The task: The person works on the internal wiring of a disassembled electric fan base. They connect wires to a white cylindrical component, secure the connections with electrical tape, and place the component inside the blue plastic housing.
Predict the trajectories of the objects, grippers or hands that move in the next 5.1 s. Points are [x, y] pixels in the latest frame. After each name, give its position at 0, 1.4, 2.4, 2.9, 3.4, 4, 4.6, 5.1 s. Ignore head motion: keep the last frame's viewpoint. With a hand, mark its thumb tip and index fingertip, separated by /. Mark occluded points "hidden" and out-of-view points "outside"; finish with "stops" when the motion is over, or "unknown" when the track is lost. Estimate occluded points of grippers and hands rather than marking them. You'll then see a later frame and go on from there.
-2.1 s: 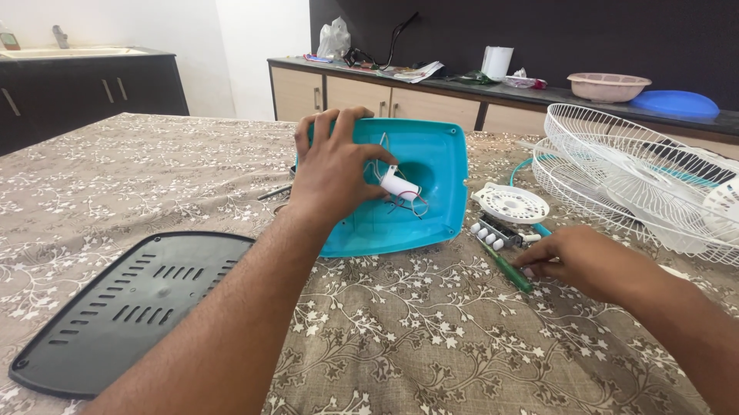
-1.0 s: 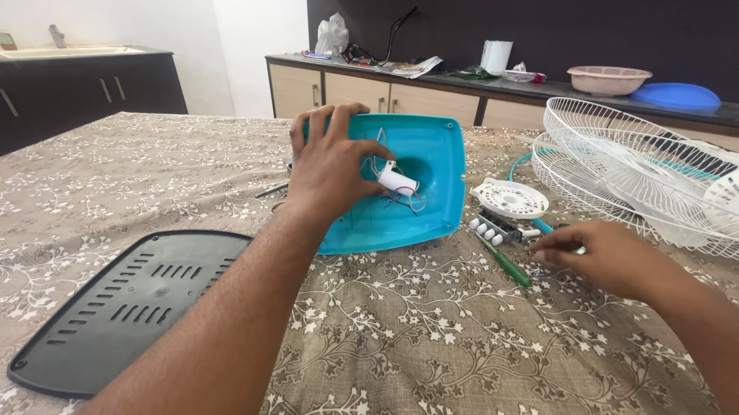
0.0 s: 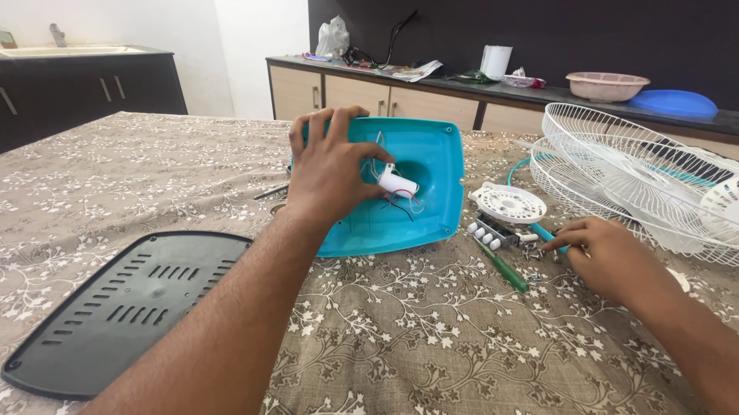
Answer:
right hand: [571, 249]/[548, 248] [543, 264]/[554, 259] [484, 199]/[484, 203] [398, 169]/[393, 168] [391, 168]/[390, 168] [392, 169]/[393, 163] [385, 176]/[401, 177] [387, 176]/[393, 168]

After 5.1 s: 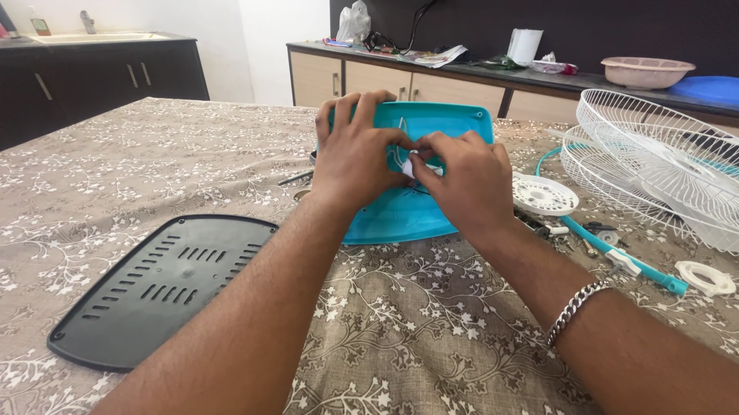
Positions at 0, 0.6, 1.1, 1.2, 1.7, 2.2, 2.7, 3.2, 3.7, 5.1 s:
green-handled screwdriver: [533, 259] [533, 259] [533, 259] [533, 259] [523, 251] [501, 103] [441, 159] [443, 154] [444, 156] hidden
right hand: [414, 162]/[420, 153] [413, 164]/[422, 158] [462, 141]/[475, 154] [485, 159]/[504, 167] [521, 254]/[530, 251] [497, 102]/[496, 100] [430, 166]/[440, 150] [436, 161]/[443, 145] [434, 163]/[443, 149] [423, 176]/[408, 149]

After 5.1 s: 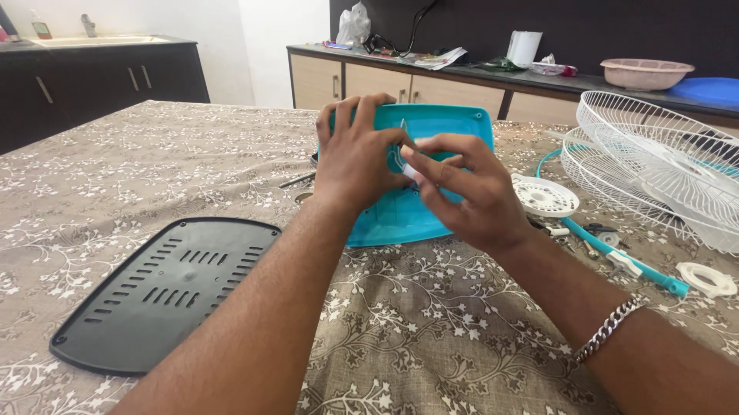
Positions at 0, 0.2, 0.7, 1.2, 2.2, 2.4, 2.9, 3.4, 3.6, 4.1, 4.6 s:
green-handled screwdriver: hidden [419, 156] [424, 156] [429, 156] [427, 156] [429, 155] [434, 152] [505, 180] [526, 238] [528, 257] hidden
left hand: [407, 182]/[404, 152] [408, 184]/[405, 153] [410, 183]/[405, 153] [410, 185]/[409, 155] [411, 185]/[408, 155] [411, 181]/[405, 153] [408, 186]/[408, 153] [399, 164]/[392, 117] [358, 144]/[309, 119] [330, 156]/[310, 140] [421, 186]/[419, 172]
right hand: [424, 177]/[409, 150] [433, 166]/[420, 135] [423, 175]/[416, 141] [433, 166]/[423, 130] [434, 167]/[421, 136] [436, 175]/[411, 152] [434, 158]/[435, 138] [477, 152]/[480, 144] [486, 208]/[496, 193] [481, 198]/[483, 188] [439, 183]/[435, 168]

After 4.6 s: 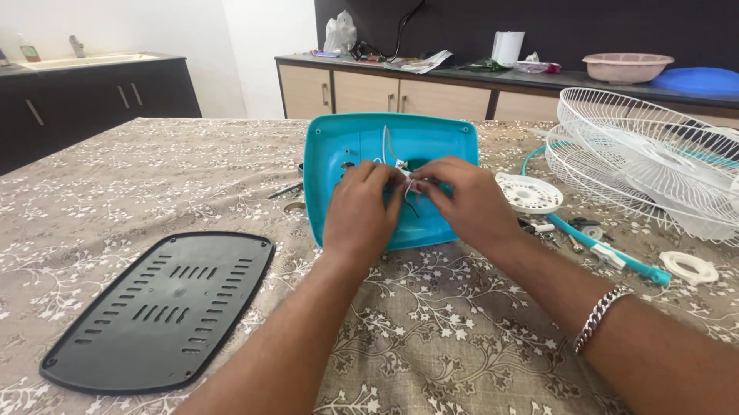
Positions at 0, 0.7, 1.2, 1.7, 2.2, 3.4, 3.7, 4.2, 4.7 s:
left hand: [404, 190]/[401, 177] [403, 185]/[402, 173] [395, 183]/[387, 174] [390, 182]/[398, 180] [397, 195]/[394, 183] [387, 180]/[382, 172] [387, 185]/[374, 169] [389, 184]/[383, 173] [386, 195]/[382, 175]
right hand: [421, 187]/[417, 172] [429, 159]/[427, 159] [411, 189]/[403, 175] [419, 178]/[414, 173] [416, 180]/[417, 179] [411, 192]/[409, 182] [411, 185]/[413, 177] [410, 185]/[410, 177] [419, 177]/[420, 173]

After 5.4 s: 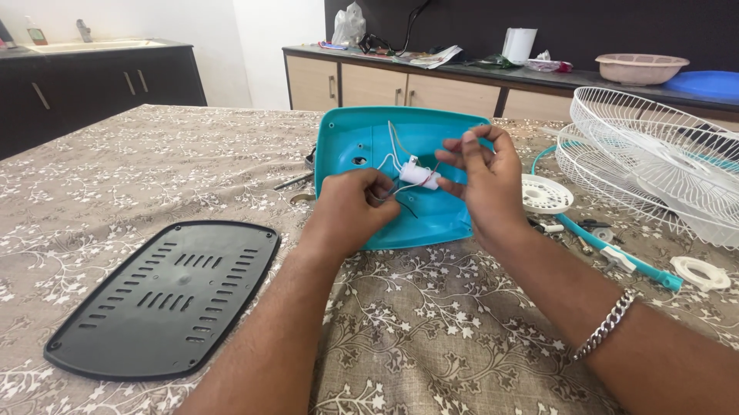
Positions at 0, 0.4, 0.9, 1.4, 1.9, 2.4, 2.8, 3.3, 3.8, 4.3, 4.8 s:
thin red and white wires: [418, 182] [412, 173] [411, 169] [420, 170] [417, 174] [418, 173] [414, 174] [413, 172] [419, 163] [426, 167] [418, 178]
left hand: [394, 202]/[388, 190] [399, 174]/[394, 176] [393, 153]/[396, 163] [415, 177]/[410, 162] [410, 178]/[405, 173] [411, 175]/[416, 172] [410, 183]/[408, 172] [399, 168]/[399, 161] [385, 172]/[360, 171] [391, 185]/[370, 179] [407, 191]/[397, 177]
right hand: [467, 137]/[468, 134] [434, 164]/[424, 152] [434, 162]/[427, 152] [429, 169]/[423, 163] [428, 182]/[416, 171] [431, 175]/[424, 169] [425, 184]/[420, 172] [425, 185]/[418, 174] [442, 162]/[439, 158] [463, 151]/[461, 151] [433, 173]/[427, 158]

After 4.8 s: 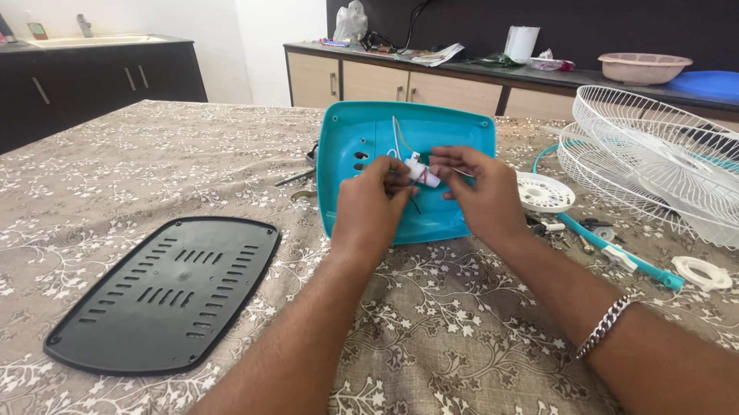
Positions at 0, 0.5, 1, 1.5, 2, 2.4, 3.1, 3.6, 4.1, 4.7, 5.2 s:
thin red and white wires: [424, 174] [433, 171] [432, 168] [432, 171] [418, 173] [417, 173] [414, 167] [417, 166] [407, 171] [417, 174] [426, 171]
left hand: [413, 187]/[403, 173] [413, 187]/[394, 169] [407, 190]/[397, 176] [413, 195]/[388, 177] [395, 185]/[388, 154] [407, 186]/[397, 184] [421, 190]/[414, 182] [419, 194]/[415, 183] [412, 203]/[409, 192] [409, 211]/[410, 201] [393, 198]/[397, 176]
right hand: [440, 169]/[433, 154] [454, 157]/[456, 157] [454, 150]/[455, 153] [451, 157]/[453, 152] [427, 199]/[429, 184] [425, 195]/[431, 183] [405, 142]/[409, 137] [411, 148]/[424, 128] [400, 178]/[409, 162] [421, 144]/[423, 139] [416, 217]/[413, 190]

